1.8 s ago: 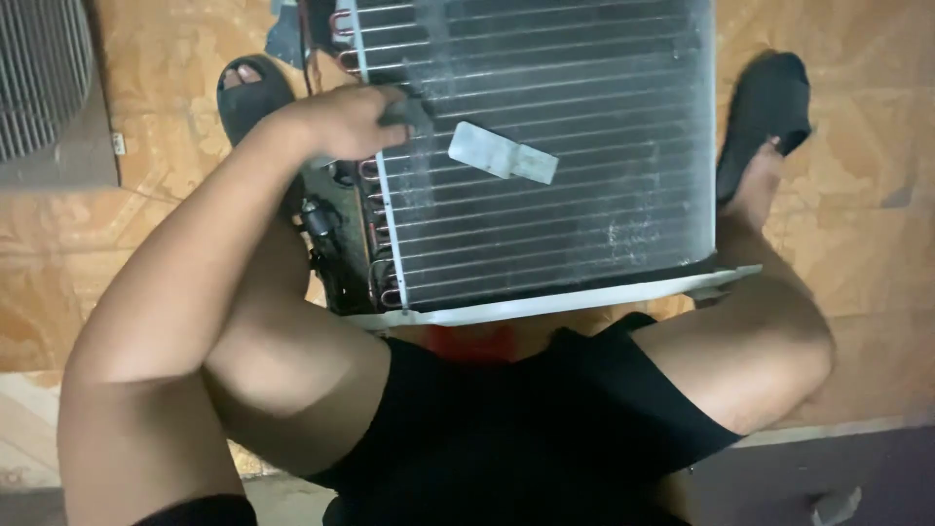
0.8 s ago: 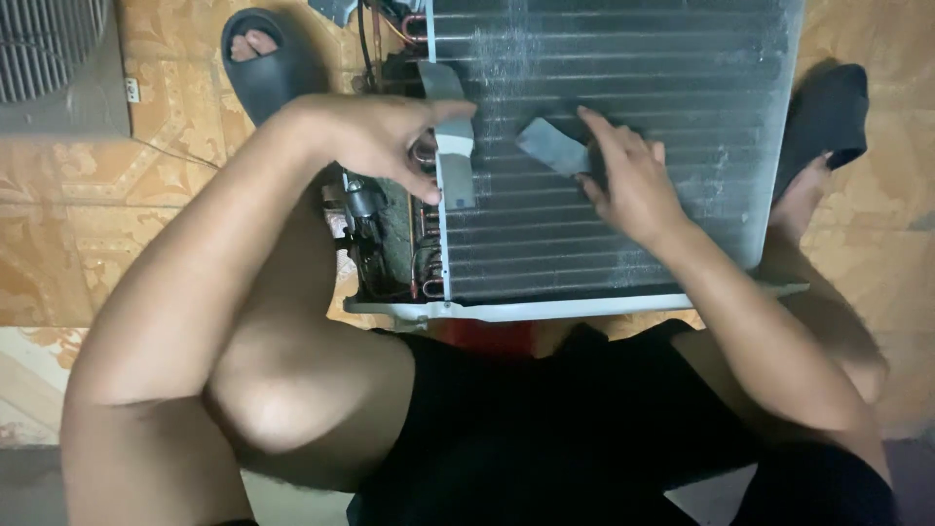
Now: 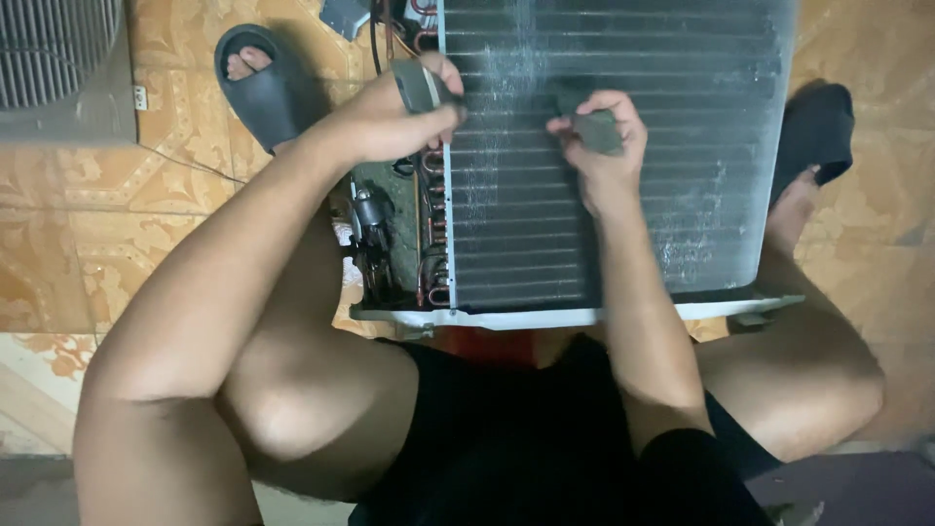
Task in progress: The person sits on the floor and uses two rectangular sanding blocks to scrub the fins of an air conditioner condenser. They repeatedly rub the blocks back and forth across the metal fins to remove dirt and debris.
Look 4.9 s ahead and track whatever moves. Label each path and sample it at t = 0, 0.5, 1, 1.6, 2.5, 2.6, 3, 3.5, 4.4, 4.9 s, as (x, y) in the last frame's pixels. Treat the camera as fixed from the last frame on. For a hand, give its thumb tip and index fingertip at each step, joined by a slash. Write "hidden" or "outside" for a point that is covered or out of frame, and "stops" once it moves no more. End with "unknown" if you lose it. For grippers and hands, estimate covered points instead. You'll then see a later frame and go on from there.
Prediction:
grey sanding block with white tape band: (422, 88) (441, 79) (442, 87) (442, 94) (447, 111) (441, 105) (443, 107) (442, 110) (444, 97) (444, 95)
plain grey sanding block: (592, 127) (555, 109) (544, 117) (538, 120) (527, 133) (529, 133) (529, 127) (529, 131) (541, 129) (545, 122)
left hand: (458, 125)/(454, 111) (453, 98)/(475, 65) (460, 103)/(480, 73) (458, 105)/(480, 79) (459, 138)/(477, 92) (452, 139)/(478, 92) (452, 131)/(471, 93) (458, 121)/(475, 95) (461, 117)/(468, 90) (454, 117)/(468, 79)
right hand: (572, 127)/(573, 105) (546, 106)/(557, 70) (534, 115)/(533, 84) (525, 118)/(527, 86) (507, 132)/(511, 88) (511, 134)/(514, 85) (514, 131)/(526, 82) (511, 132)/(516, 87) (521, 126)/(525, 88) (525, 115)/(543, 70)

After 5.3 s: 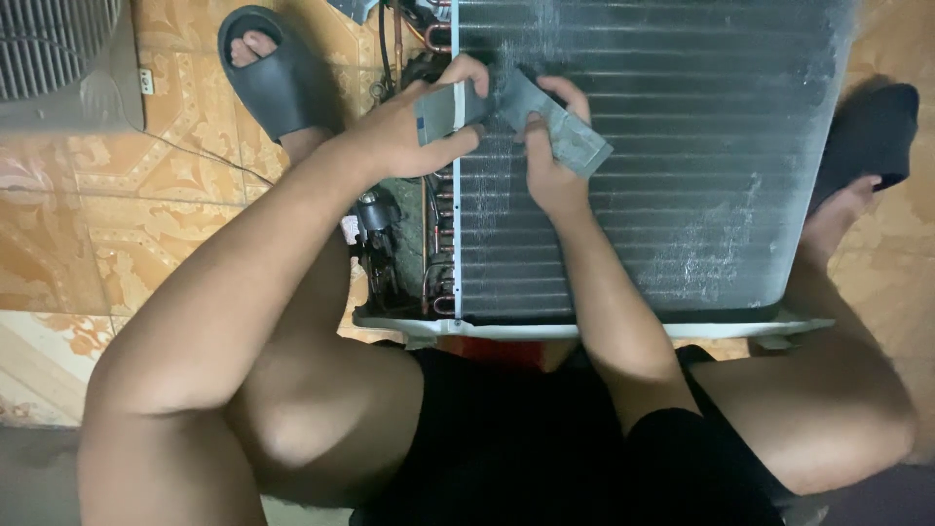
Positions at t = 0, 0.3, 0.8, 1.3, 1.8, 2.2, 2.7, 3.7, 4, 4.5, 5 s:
plain grey sanding block: (557, 124) (556, 126) (557, 125) (552, 124) (549, 125) (552, 122) (555, 122) (549, 125) (547, 127) (546, 128) (536, 131)
right hand: (534, 120)/(546, 78) (531, 119)/(543, 84) (535, 121)/(542, 84) (529, 119)/(536, 84) (528, 124)/(536, 87) (531, 120)/(538, 84) (534, 117)/(539, 84) (530, 118)/(534, 86) (527, 124)/(530, 88) stops

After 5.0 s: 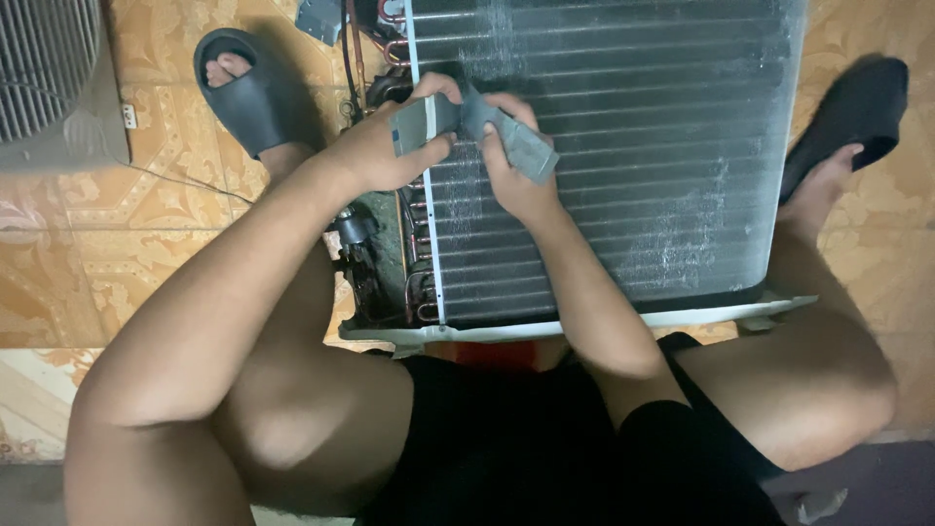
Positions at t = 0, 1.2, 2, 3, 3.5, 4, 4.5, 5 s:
plain grey sanding block: (510, 136) (559, 104) (598, 92) (561, 121) (552, 124) (546, 128) (548, 122) (557, 122)
left hand: (437, 143)/(451, 103) (429, 167)/(437, 120) (456, 149)/(476, 89) (458, 160)/(475, 100) (450, 162)/(471, 109) (448, 160)/(468, 108) (451, 162)/(468, 112) (445, 147)/(460, 96)
right hand: (492, 128)/(494, 97) (525, 116)/(551, 70) (570, 96)/(592, 57) (536, 123)/(558, 70) (529, 126)/(541, 81) (525, 129)/(536, 86) (521, 126)/(537, 87) (529, 120)/(553, 67)

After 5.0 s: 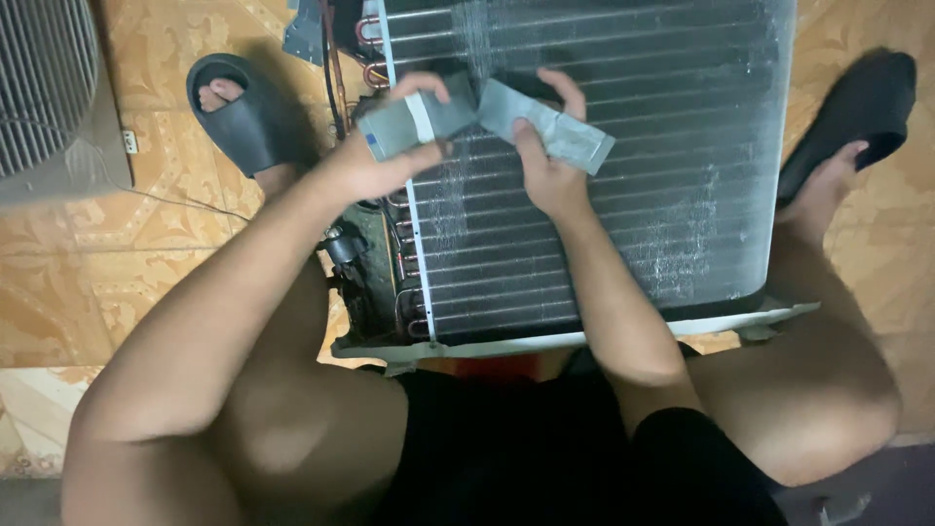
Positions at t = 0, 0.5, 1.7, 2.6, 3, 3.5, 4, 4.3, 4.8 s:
grey sanding block with white tape band: (418, 120) (417, 125) (428, 145) (427, 145) (427, 144) (427, 146) (427, 154) (421, 147) (424, 147)
plain grey sanding block: (545, 127) (543, 125) (528, 137) (542, 129) (535, 138) (528, 143) stops
left hand: (434, 156)/(445, 106) (433, 158)/(446, 110) (442, 170)/(445, 129) (442, 170)/(445, 128) (443, 171)/(445, 127) (443, 171)/(446, 129) (448, 182)/(452, 142) (442, 175)/(445, 139) (440, 175)/(447, 141)
right hand: (517, 127)/(538, 73) (521, 126)/(539, 76) (507, 136)/(520, 89) (520, 121)/(536, 88) (511, 131)/(517, 100) (506, 136)/(508, 108) (506, 133)/(509, 115) (507, 131)/(513, 110) (505, 141)/(515, 108)

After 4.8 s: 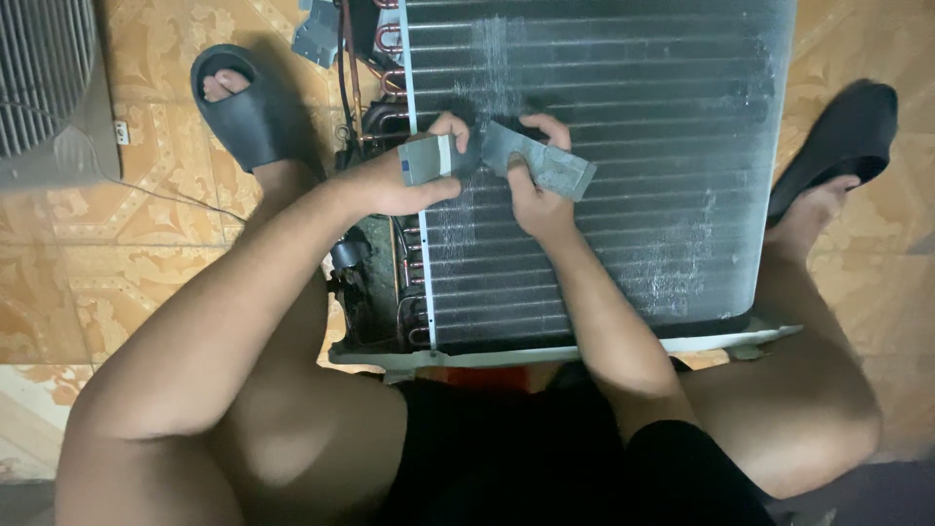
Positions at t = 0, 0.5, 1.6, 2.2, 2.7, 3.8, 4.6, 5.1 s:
plain grey sanding block: (541, 161) (542, 160) (536, 158) (534, 161) (526, 174) (537, 155) (530, 161) (532, 165)
right hand: (516, 156)/(528, 125) (522, 154)/(526, 126) (513, 155)/(517, 137) (512, 147)/(517, 136) (494, 157)/(495, 141) (511, 143)/(518, 130) (496, 151)/(506, 128) (514, 151)/(508, 119)

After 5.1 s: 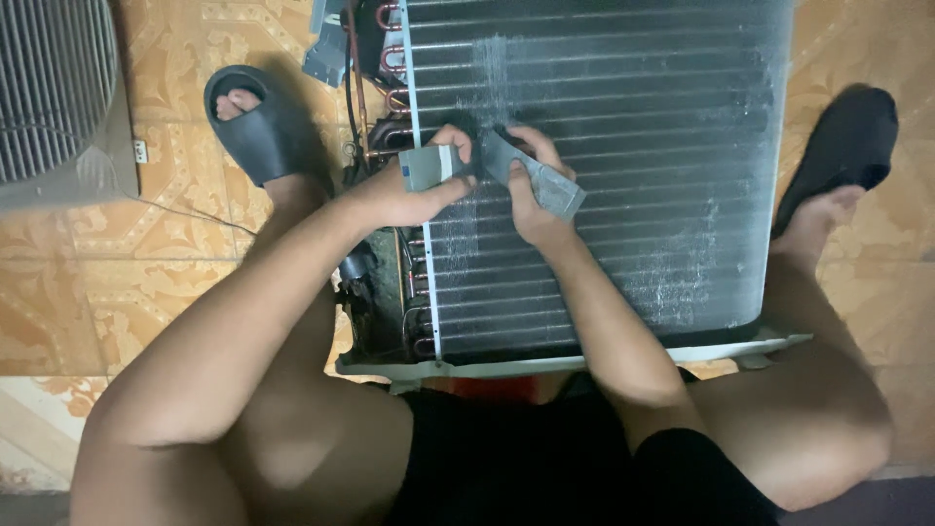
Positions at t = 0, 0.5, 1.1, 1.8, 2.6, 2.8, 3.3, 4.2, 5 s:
grey sanding block with white tape band: (437, 167) (423, 157) (357, 120) (403, 143) (495, 358) (493, 353) (502, 368) (372, 294) (446, 202)
plain grey sanding block: (535, 175) (539, 173) (561, 145) (514, 190) (627, 360) (619, 360) (608, 370) (710, 275) (613, 165)
air conditioner condenser unit: (564, 161) (564, 161) (564, 161) (564, 161) (590, 162) (595, 160) (590, 171) (597, 173) (597, 173)
left hand: (465, 186)/(468, 162) (454, 170)/(464, 146) (373, 108)/(380, 80) (423, 151)/(441, 131) (474, 363)/(490, 331) (466, 365)/(476, 335) (475, 377)/(481, 352) (384, 290)/(445, 259) (470, 209)/(447, 185)
right hand: (517, 161)/(511, 130) (515, 159)/(524, 124) (561, 137)/(567, 110) (513, 178)/(493, 152) (636, 360)/(622, 324) (632, 362)/(616, 330) (632, 374)/(602, 342) (663, 294)/(643, 255) (601, 159)/(626, 121)

